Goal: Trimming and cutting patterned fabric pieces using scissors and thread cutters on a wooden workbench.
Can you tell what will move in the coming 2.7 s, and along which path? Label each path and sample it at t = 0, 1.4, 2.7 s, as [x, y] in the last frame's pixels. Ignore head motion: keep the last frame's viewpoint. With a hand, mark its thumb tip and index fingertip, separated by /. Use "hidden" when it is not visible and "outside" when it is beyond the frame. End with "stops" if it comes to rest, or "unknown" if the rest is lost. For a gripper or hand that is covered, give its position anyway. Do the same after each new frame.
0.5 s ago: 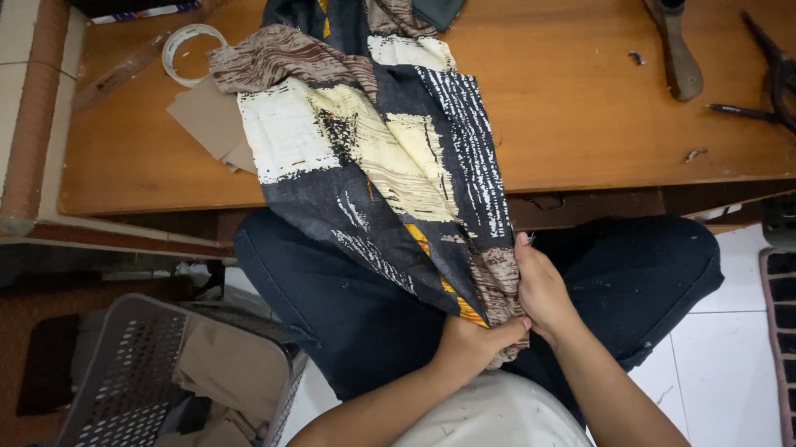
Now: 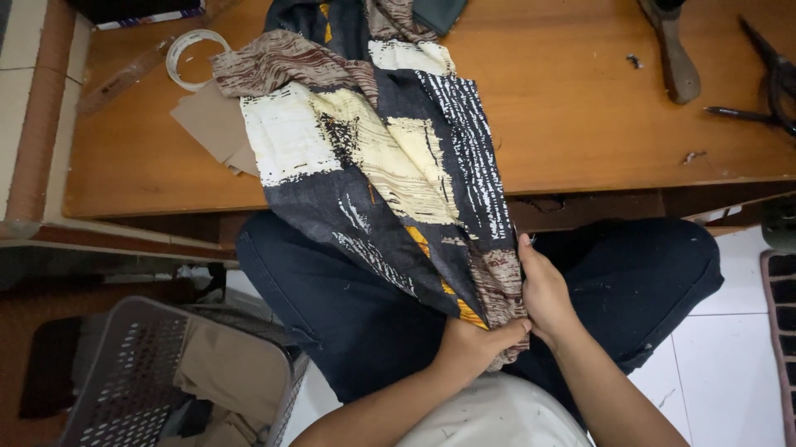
small black thread snips: [531, 242] [533, 256] [552, 278]
left hand: [525, 322]/[516, 297] [494, 292]/[487, 265] [513, 291]/[496, 264]
right hand: [523, 233]/[490, 248] [507, 267]/[505, 267] [531, 285]/[518, 277]

